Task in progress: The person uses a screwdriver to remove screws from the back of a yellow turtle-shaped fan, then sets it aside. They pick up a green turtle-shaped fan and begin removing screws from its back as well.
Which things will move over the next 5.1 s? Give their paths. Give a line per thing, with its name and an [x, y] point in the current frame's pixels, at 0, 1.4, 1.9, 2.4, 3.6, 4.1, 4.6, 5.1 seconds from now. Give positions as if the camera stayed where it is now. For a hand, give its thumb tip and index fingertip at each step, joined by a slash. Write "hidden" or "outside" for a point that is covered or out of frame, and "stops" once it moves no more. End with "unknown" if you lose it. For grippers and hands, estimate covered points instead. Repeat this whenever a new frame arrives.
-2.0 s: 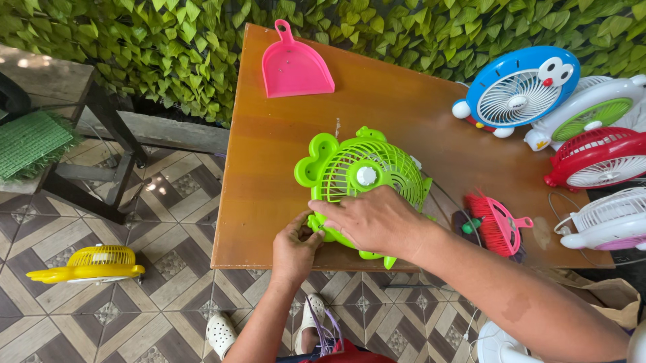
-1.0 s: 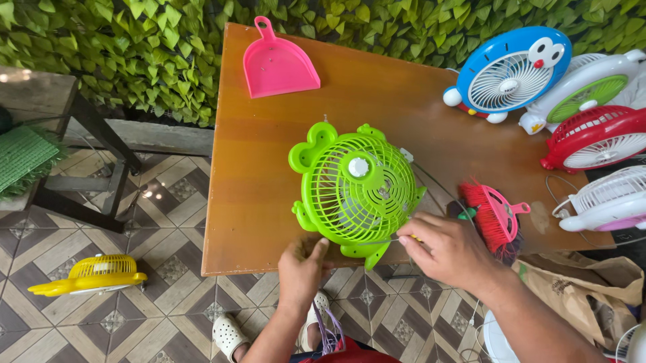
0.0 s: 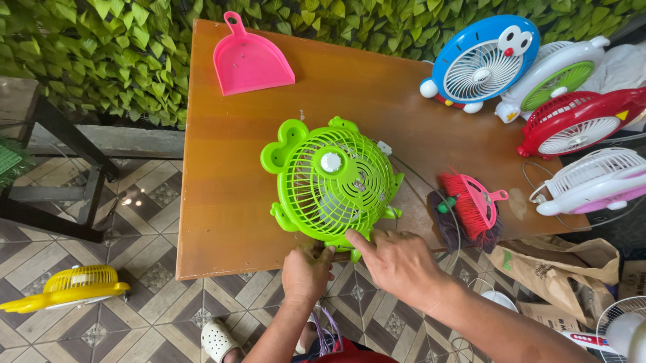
left hand: [333, 247]/[332, 252] [359, 257]/[355, 249] [358, 258]/[355, 249] [360, 256]/[361, 243] [363, 256]/[363, 241] [362, 258]/[366, 244] [358, 255]/[364, 240] [361, 249]/[361, 234]
right hand: [366, 255]/[352, 234] [361, 256]/[357, 241] [374, 260]/[370, 254] [368, 253]/[370, 242] [374, 254]/[374, 245] [370, 265]/[372, 248] [374, 257]/[366, 244] [367, 247]/[363, 230]

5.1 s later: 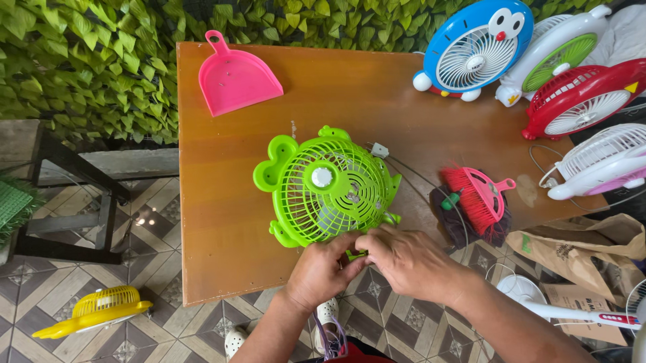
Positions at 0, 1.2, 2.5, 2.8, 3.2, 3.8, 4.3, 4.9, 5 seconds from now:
yellow and black screwdriver: [360, 252] hidden hidden [393, 246] [387, 249] hidden hidden [408, 252] [407, 252]
left hand: [362, 261]/[362, 246] [344, 230]/[354, 196] [344, 229]/[352, 197] [348, 234]/[351, 195] [350, 236]/[351, 193] [354, 247]/[356, 225] [391, 258]/[391, 245] [407, 259]/[404, 251] [404, 257]/[403, 250]
right hand: [368, 260]/[362, 243] [369, 260]/[322, 244] [365, 265]/[337, 242] [398, 247]/[396, 244] [391, 252]/[394, 248] [376, 257]/[358, 227] [394, 251]/[399, 233] [419, 256]/[409, 244] [419, 257]/[409, 244]

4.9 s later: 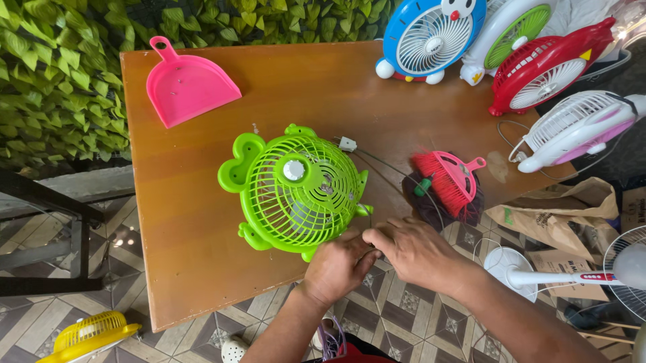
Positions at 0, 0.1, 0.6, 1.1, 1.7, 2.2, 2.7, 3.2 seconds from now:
yellow and black screwdriver: [371, 247] [371, 247] [368, 244] [361, 247] [358, 248] [360, 246] [363, 244] [365, 243]
left hand: [373, 254]/[369, 246] [370, 252]/[368, 245] [367, 254]/[366, 240] [363, 259]/[363, 243] stops
right hand: [383, 250]/[371, 239] [383, 251]/[370, 239] [363, 251]/[371, 243] [364, 253]/[356, 237] [367, 250]/[359, 234] [365, 251]/[356, 232] [360, 250]/[347, 230] [360, 251]/[364, 233]

